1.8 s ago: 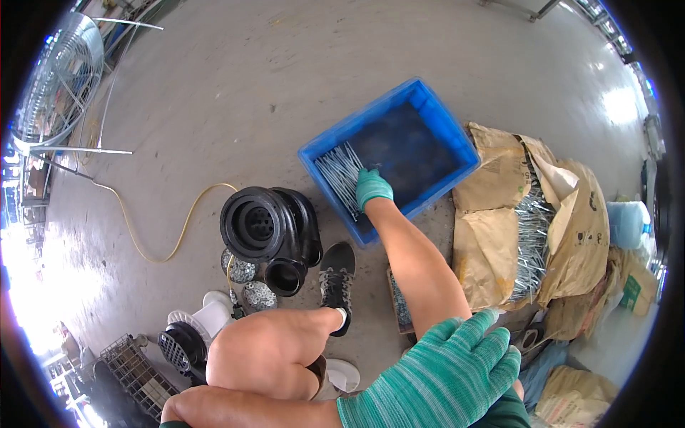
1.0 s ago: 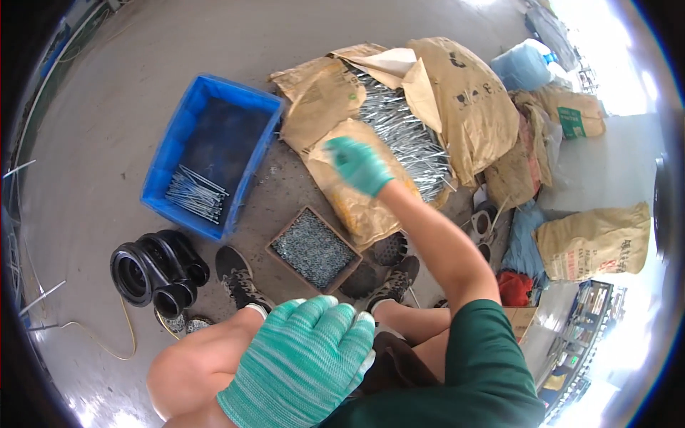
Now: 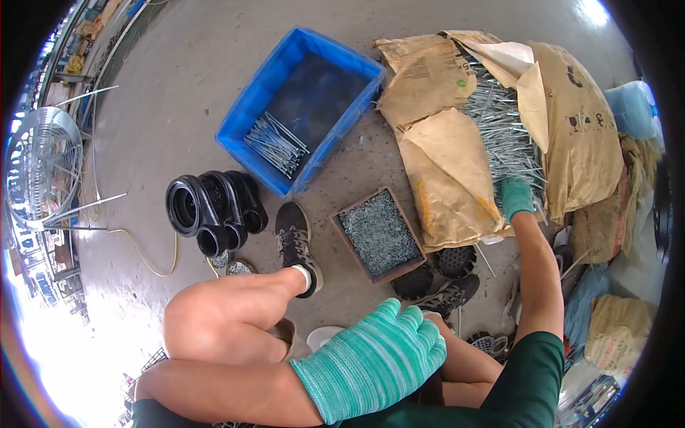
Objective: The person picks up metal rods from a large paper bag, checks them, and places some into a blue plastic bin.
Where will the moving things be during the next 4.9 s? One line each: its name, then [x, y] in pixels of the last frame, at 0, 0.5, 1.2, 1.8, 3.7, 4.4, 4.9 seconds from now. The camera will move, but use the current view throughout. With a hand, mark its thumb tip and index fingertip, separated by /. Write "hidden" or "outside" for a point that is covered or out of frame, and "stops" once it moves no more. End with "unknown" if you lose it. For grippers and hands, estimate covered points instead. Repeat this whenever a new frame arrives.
bundle of long silver metal rods: hidden [518, 177] [565, 205] [407, 396] [449, 312] stops
left hand: [381, 290]/[441, 305] [412, 301]/[463, 330] [409, 374]/[402, 354] [427, 387]/[470, 304] [286, 161]/[288, 149] [293, 115]/[301, 103] [299, 120]/[305, 111]
right hand: [507, 193]/[506, 185] [512, 185]/[511, 185] [557, 220]/[559, 221] [384, 418]/[380, 403] [430, 309]/[430, 320] [429, 310]/[419, 315] [424, 308]/[419, 312]

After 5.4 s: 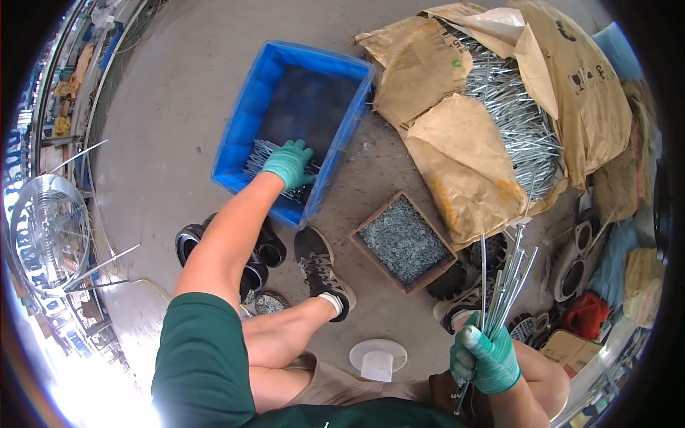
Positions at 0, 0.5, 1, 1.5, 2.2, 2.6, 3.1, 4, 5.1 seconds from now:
bundle of long silver metal rods: [491, 324] [490, 324] [490, 326] [491, 328] [486, 332] [468, 407] [449, 427] [463, 416] [444, 397]
small pile of silver metal rods: [278, 167] [275, 168] [277, 169] [276, 168] [277, 191] stops
left hand: [309, 174]/[308, 153] [307, 170]/[299, 146] [295, 181]/[297, 150] [306, 175]/[301, 149] [332, 166]/[315, 153] [495, 414]/[508, 393] [486, 416]/[473, 410] outside/[493, 414] [443, 399]/[443, 379]
right hand: [468, 328]/[462, 329] [467, 329]/[462, 330] [465, 331]/[461, 332] [467, 331]/[461, 332] [462, 349]/[462, 364] [432, 420]/[435, 418] [501, 427]/[426, 423] [518, 395]/[480, 380] [482, 413]/[484, 399]

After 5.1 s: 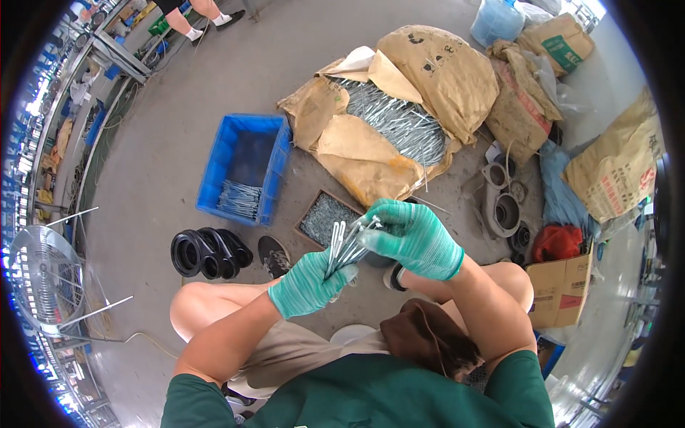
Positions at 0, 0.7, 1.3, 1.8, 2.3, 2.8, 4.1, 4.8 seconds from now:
bundle of long silver metal rods: [346, 251] [350, 256] [367, 251] [338, 253] [351, 264] [363, 249] [234, 194] [264, 198]
left hand: [358, 270]/[360, 265] [356, 273]/[364, 278] [364, 280]/[368, 290] [341, 239]/[361, 247] [364, 274]/[372, 281] [307, 223]/[354, 231] [244, 211]/[259, 201] [276, 229]/[281, 227]
right hand: [367, 237]/[362, 227] [365, 238]/[356, 226] [417, 177]/[390, 184] [337, 300]/[313, 300] [344, 246]/[330, 251] [329, 256]/[348, 248] [344, 237]/[344, 234] [338, 211]/[333, 212]

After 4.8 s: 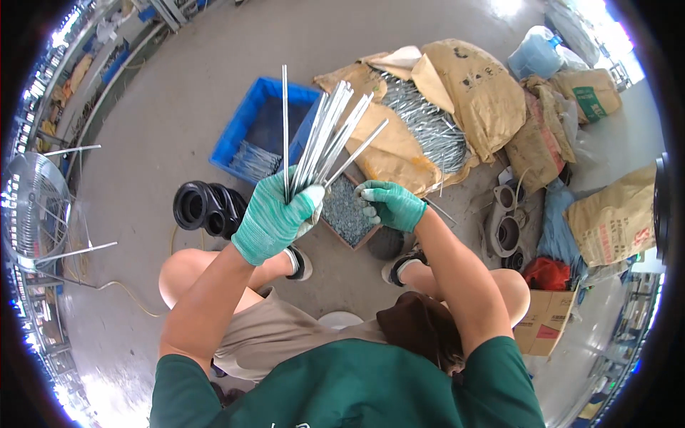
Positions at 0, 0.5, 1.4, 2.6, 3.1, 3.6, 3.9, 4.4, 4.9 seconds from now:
bundle of long silver metal rods: [316, 155] [304, 203] [314, 212] [315, 219] [327, 224] [330, 232] [338, 239] [343, 233] [337, 224]
left hand: [322, 188]/[324, 188] [318, 237]/[315, 234] [326, 246]/[331, 245] [333, 259]/[327, 257] [334, 264]/[332, 262] [338, 270]/[335, 264] [339, 279]/[336, 275] [340, 270]/[340, 272] [340, 257]/[344, 260]
right hand: [367, 191]/[360, 192] [419, 182]/[405, 172] [412, 189]/[398, 185] [408, 201]/[390, 193] [417, 188]/[399, 181] [413, 198]/[396, 195] [421, 215]/[398, 217] [433, 186]/[410, 176] [424, 213]/[410, 198]

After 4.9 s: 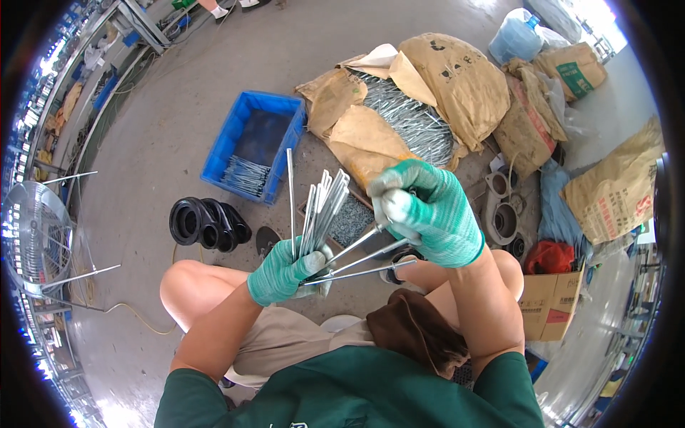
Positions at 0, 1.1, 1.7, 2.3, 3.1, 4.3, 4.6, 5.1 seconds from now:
bundle of long silver metal rods: [318, 225] [329, 235] [328, 231] [327, 234] [331, 227] [332, 241] stops
left hand: [322, 257]/[329, 260] [336, 267]/[330, 261] [331, 266]/[328, 262] [328, 271]/[330, 273] [315, 251]/[331, 253] [337, 266]/[331, 262] stops
right hand: [392, 202]/[377, 189] [374, 182]/[366, 177] [378, 185]/[368, 173] [370, 204]/[363, 183] [382, 191]/[359, 184] [380, 193]/[375, 187] [379, 197]/[374, 195] [384, 204]/[376, 205]

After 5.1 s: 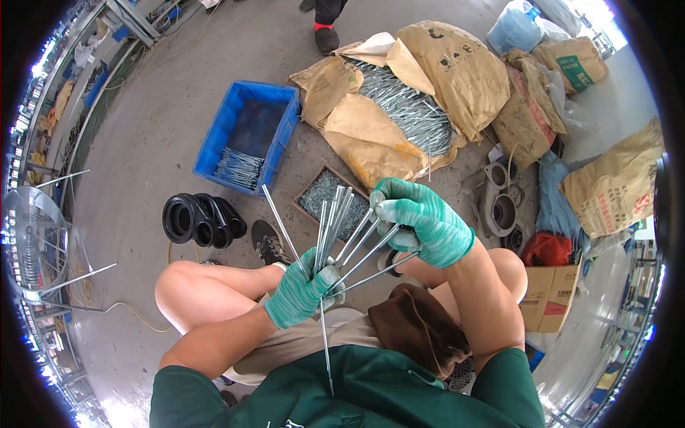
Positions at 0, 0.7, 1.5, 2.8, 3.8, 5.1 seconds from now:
bundle of long silver metal rods: [331, 240] [328, 234] [268, 190] [300, 193] [301, 202] [327, 227]
left hand: [337, 269]/[332, 265] [335, 262]/[330, 261] [281, 201]/[290, 216] [305, 223]/[308, 227] [309, 231]/[312, 234] [329, 259]/[326, 256]
right hand: [385, 203]/[376, 203] [376, 197]/[370, 194] [342, 270]/[333, 249] [394, 182]/[381, 180] [400, 180]/[389, 180] [386, 191]/[371, 184]

